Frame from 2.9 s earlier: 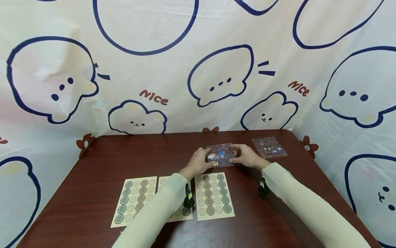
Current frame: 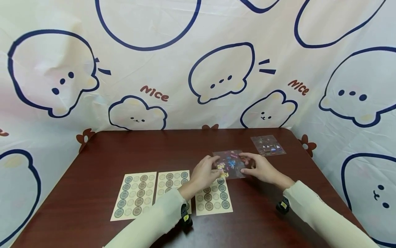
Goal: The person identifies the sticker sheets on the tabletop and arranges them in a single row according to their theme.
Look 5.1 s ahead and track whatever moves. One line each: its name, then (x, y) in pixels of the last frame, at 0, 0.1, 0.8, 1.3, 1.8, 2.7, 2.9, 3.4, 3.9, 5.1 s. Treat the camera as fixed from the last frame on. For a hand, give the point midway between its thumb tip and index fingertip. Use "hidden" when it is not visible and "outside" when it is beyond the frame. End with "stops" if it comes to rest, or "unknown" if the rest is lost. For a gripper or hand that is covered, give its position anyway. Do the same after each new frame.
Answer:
clear sticker sheet with colorful designs: (230, 165) (230, 165) (238, 173) (241, 181) (241, 185) stops
left hand: (217, 164) (218, 164) (226, 173) (230, 180) (229, 185) (226, 188) (227, 188) (227, 188) stops
right hand: (235, 163) (236, 163) (245, 171) (249, 178) (247, 184) (246, 186) (247, 186) (247, 186) (247, 186) (249, 178)

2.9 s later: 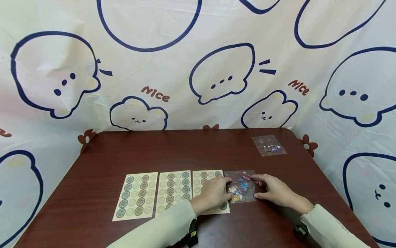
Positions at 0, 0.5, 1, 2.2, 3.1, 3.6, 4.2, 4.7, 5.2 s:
left hand: (228, 188) (228, 188) (229, 188) (230, 185) (235, 174) (238, 171) (242, 167) (244, 168) (245, 168)
right hand: (248, 186) (248, 186) (248, 185) (250, 178) (257, 164) (261, 158) (268, 149) (273, 145) (273, 148)

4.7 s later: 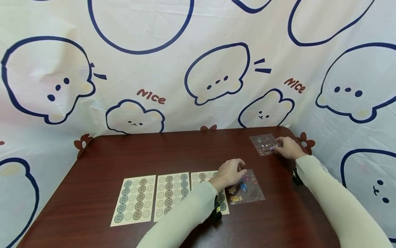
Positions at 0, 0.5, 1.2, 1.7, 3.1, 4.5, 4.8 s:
clear sticker sheet with shiny triangles: (265, 145) (265, 145) (256, 150) (247, 151) (231, 152) (223, 155) (223, 155)
left hand: (242, 168) (243, 168) (235, 164) (226, 161) (213, 155) stops
right hand: (271, 144) (271, 147) (259, 151) (251, 152) (233, 154) (228, 155) (227, 155)

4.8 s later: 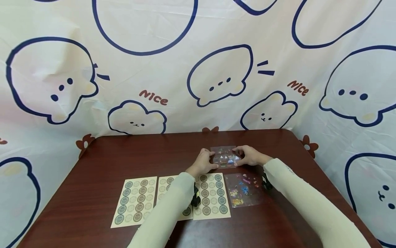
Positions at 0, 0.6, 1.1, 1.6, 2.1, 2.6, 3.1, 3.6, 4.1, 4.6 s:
clear sticker sheet with shiny triangles: (225, 157) (225, 157) (225, 156) (225, 157) (225, 156) (225, 156) (226, 155) (229, 156) (232, 157) (233, 159)
left hand: (213, 158) (213, 158) (213, 159) (214, 158) (213, 158) (213, 157) (215, 156) (216, 157) (219, 158) (221, 160)
right hand: (229, 157) (229, 157) (228, 156) (229, 156) (229, 155) (230, 153) (231, 152) (233, 152) (236, 153) (238, 155)

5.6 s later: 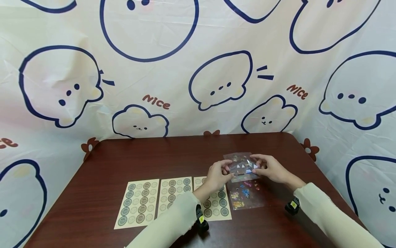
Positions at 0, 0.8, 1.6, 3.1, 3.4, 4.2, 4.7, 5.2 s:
clear sticker sheet with shiny triangles: (241, 167) (248, 172) (254, 175) (269, 181) (271, 182) (276, 185) stops
left hand: (229, 168) (237, 173) (243, 177) (257, 183) (259, 184) (264, 186) (265, 188) (264, 189)
right hand: (247, 163) (254, 168) (260, 171) (275, 175) (278, 177) (282, 180) (282, 184) (281, 185)

